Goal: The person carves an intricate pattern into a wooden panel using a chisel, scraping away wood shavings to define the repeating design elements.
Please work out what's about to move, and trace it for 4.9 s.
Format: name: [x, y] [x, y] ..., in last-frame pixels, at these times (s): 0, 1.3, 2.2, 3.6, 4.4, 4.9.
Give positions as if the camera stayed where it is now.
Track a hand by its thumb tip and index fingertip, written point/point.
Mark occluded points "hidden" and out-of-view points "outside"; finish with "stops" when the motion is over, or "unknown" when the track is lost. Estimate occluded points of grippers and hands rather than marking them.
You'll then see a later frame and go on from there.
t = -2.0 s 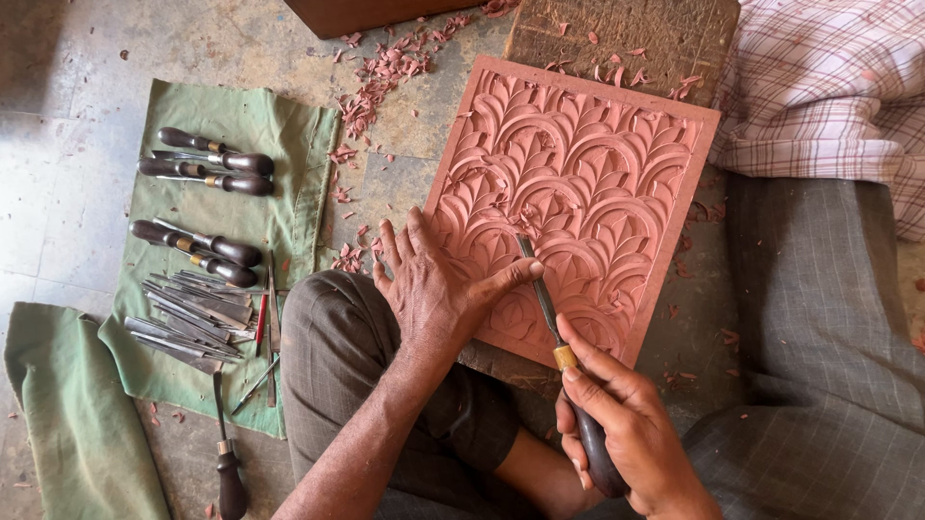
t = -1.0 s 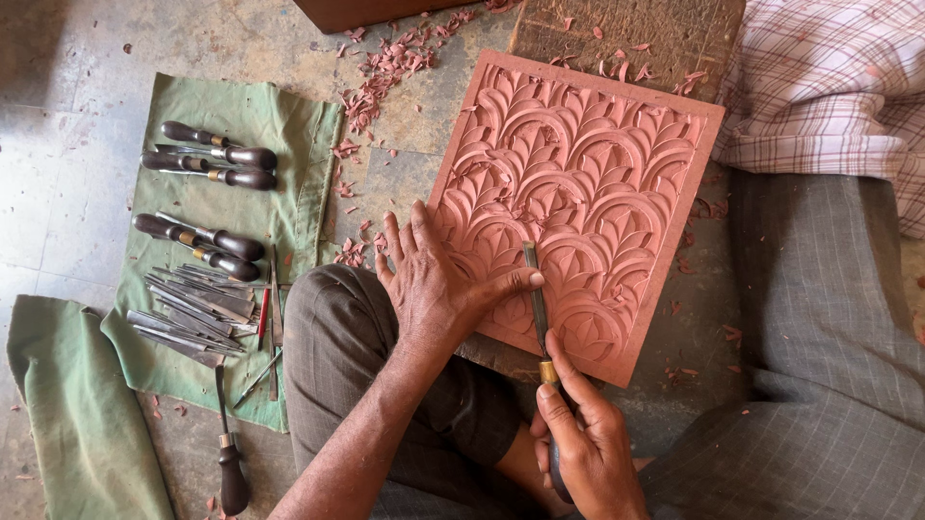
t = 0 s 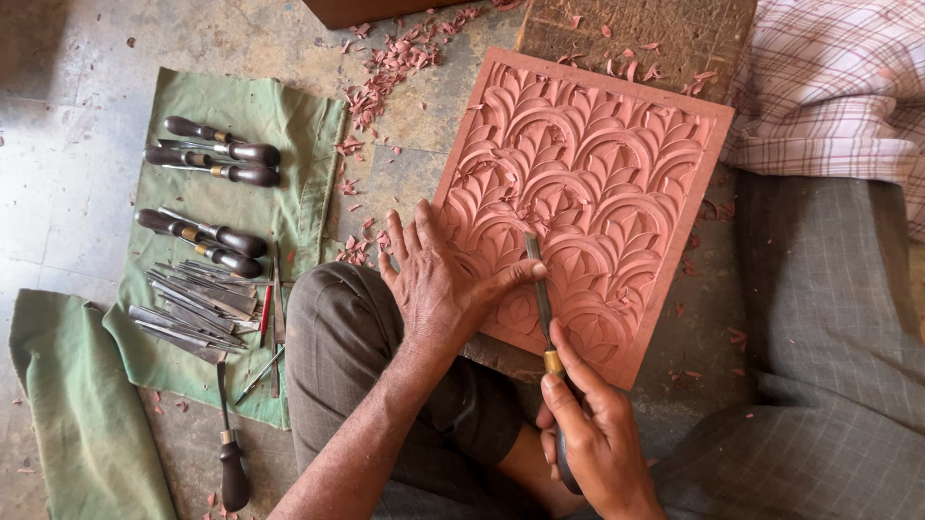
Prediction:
chisel with dark wooden handle and brass ferrule: [554, 361] [556, 341] [569, 375] [565, 371] [564, 365] [568, 359]
left hand: [542, 276]/[418, 204] [530, 261]/[413, 203] [539, 288]/[418, 215] [545, 280]/[430, 208] [541, 273]/[434, 213] [538, 271]/[436, 216]
right hand: [548, 376]/[553, 321] [547, 356]/[547, 299] [567, 393]/[567, 336] [557, 387]/[558, 330] [557, 382]/[559, 323] [560, 375]/[560, 318]

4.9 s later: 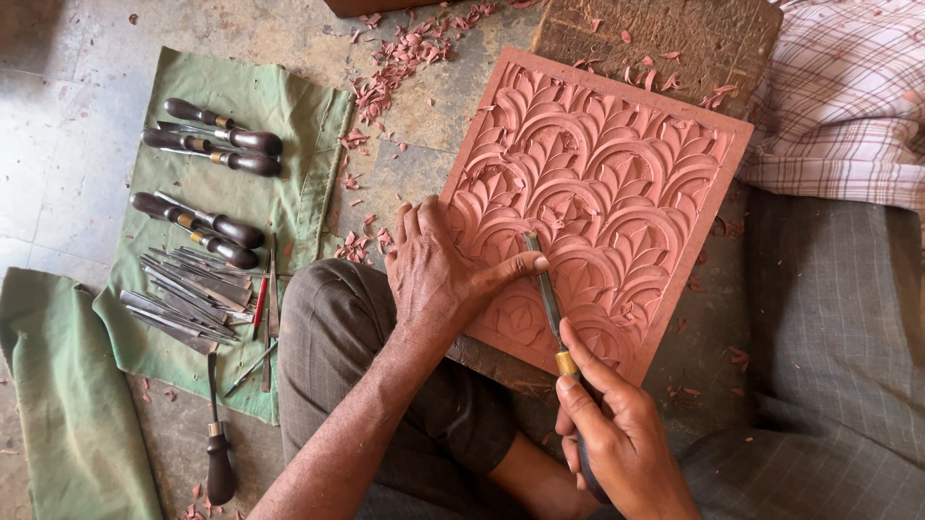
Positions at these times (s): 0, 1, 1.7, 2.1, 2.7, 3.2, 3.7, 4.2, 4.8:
chisel with dark wooden handle and brass ferrule: [567, 363] [568, 352] [569, 350] [568, 350] [563, 339] [608, 374] [575, 380] [569, 370] [572, 369]
left hand: [541, 272]/[439, 210] [537, 262]/[436, 203] [537, 260]/[434, 200] [537, 260]/[432, 199] [528, 250]/[437, 207] [480, 178]/[364, 148] [553, 291]/[424, 201] [548, 283]/[425, 204] [548, 283]/[426, 202]
right hand: [557, 378]/[560, 320] [559, 368]/[557, 312] [559, 365]/[557, 309] [561, 368]/[560, 310] [557, 356]/[550, 298] [606, 402]/[613, 330] [571, 400]/[571, 340] [565, 386]/[565, 331] [569, 385]/[566, 329]

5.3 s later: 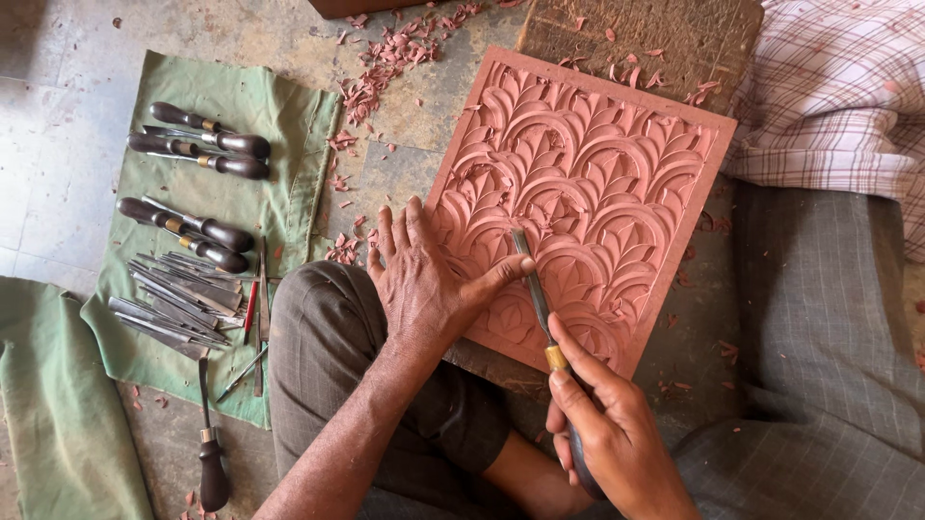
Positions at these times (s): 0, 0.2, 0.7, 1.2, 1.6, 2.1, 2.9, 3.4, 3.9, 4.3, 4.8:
chisel with dark wooden handle and brass ferrule: [556, 358] [566, 368] [563, 360] [563, 353] [565, 354] [560, 347] [553, 373] [555, 366] [547, 356] [552, 378] [556, 376]
left hand: [530, 270]/[412, 201] [538, 281]/[410, 202] [534, 274]/[411, 203] [528, 268]/[412, 202] [529, 269]/[413, 202] [524, 265]/[411, 203] [535, 287]/[412, 203] [531, 279]/[413, 203] [524, 268]/[410, 201] [536, 291]/[411, 204] [533, 287]/[410, 203]
right hand: [551, 372]/[548, 315] [561, 382]/[556, 323] [560, 374]/[552, 317] [558, 366]/[551, 312] [560, 367]/[552, 312] [555, 362]/[550, 307] [550, 393]/[550, 330] [548, 379]/[546, 324] [540, 371]/[542, 312] [547, 394]/[549, 335] [550, 386]/[551, 331]

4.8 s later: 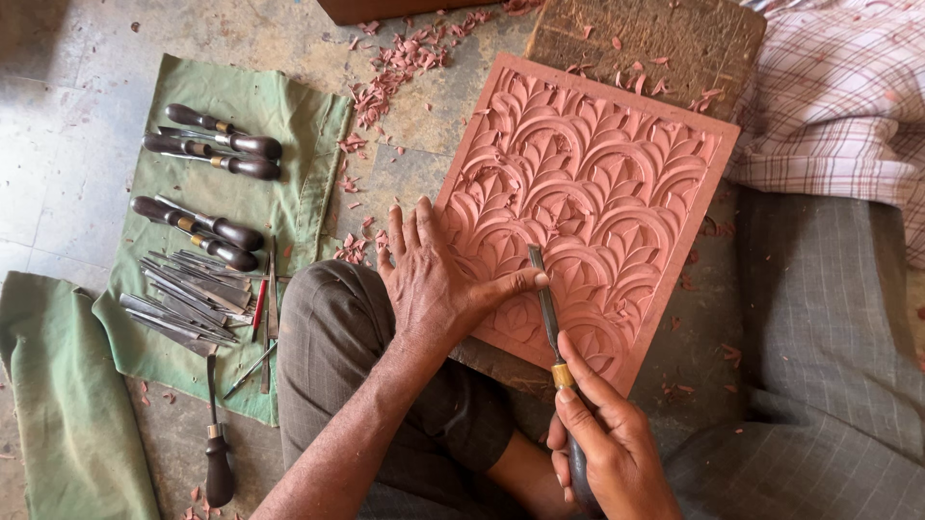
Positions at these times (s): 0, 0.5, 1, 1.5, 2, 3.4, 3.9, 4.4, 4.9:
chisel with dark wooden handle and brass ferrule: [562, 376] [560, 368] [564, 367] [571, 366] [566, 355] [570, 356] [557, 359] [549, 379] [557, 369]
left hand: [541, 287]/[420, 204] [540, 280]/[420, 203] [540, 279]/[419, 203] [542, 281]/[421, 205] [534, 271]/[419, 205] [538, 273]/[420, 203] [529, 272]/[422, 201] [539, 292]/[419, 204] [537, 281]/[419, 205]
right hand: [556, 386]/[558, 332] [555, 379]/[554, 322] [562, 377]/[555, 324] [573, 376]/[562, 325] [566, 366]/[557, 312] [569, 368]/[561, 317] [549, 379]/[549, 319] [544, 399]/[548, 334] [551, 383]/[552, 324]

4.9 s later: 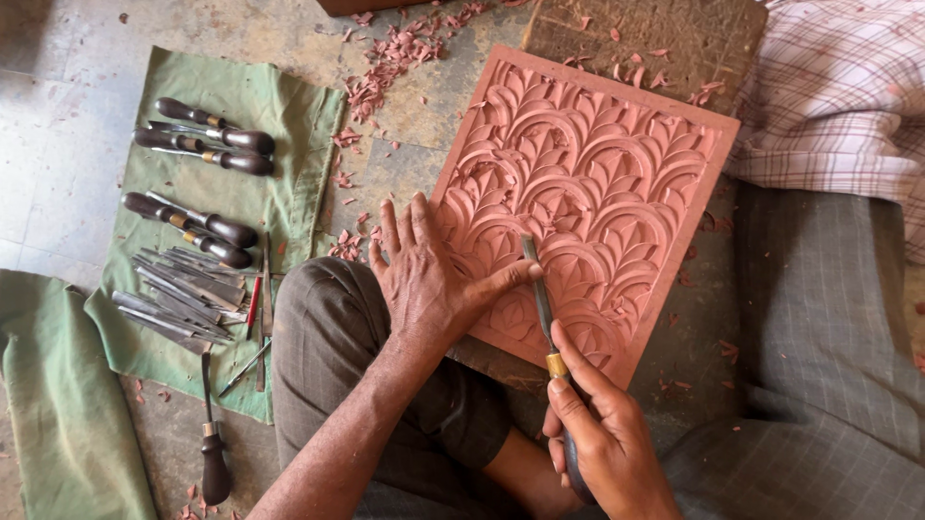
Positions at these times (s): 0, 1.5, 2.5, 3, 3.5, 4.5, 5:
chisel with dark wooden handle and brass ferrule: [556, 365] [555, 373] [551, 349] [557, 377] [558, 362] [565, 359] [627, 344]
left hand: [537, 277]/[416, 200] [534, 283]/[415, 199] [524, 261]/[414, 197] [538, 287]/[415, 199] [533, 275]/[413, 201] [533, 275]/[411, 202] [537, 283]/[437, 194]
right hand: [550, 380]/[551, 320] [550, 388]/[552, 330] [548, 368]/[543, 304] [556, 396]/[554, 332] [553, 377]/[550, 320] [561, 372]/[556, 315] [624, 371]/[643, 298]

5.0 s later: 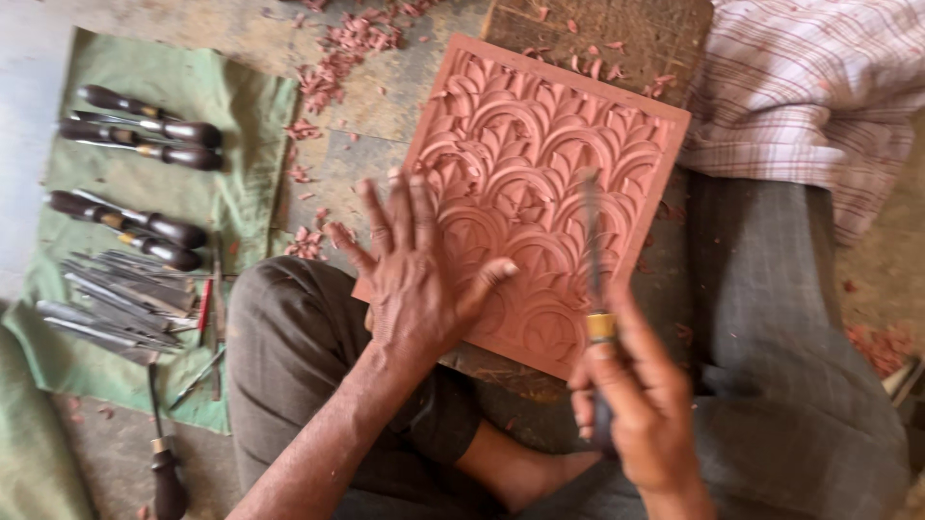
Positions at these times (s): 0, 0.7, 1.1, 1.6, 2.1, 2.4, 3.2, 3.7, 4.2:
chisel with dark wooden handle and brass ferrule: [601, 326] [747, 323] [761, 339] [750, 405] [614, 415] [546, 408] [539, 401] [540, 398] [541, 393]
left hand: [513, 268]/[411, 177] [612, 454]/[599, 439] [618, 439]/[619, 387] [606, 486]/[617, 426] [525, 312]/[417, 220] [570, 330]/[448, 191] [567, 330]/[454, 193] [566, 325]/[453, 191] [567, 321]/[448, 190]
right hand: [599, 353]/[616, 282] [766, 347]/[722, 319] [775, 352]/[730, 346] [763, 422]/[725, 385] [612, 425]/[608, 371] [538, 411]/[567, 360] [533, 409]/[554, 362] [534, 408]/[557, 354] [537, 401]/[557, 347]

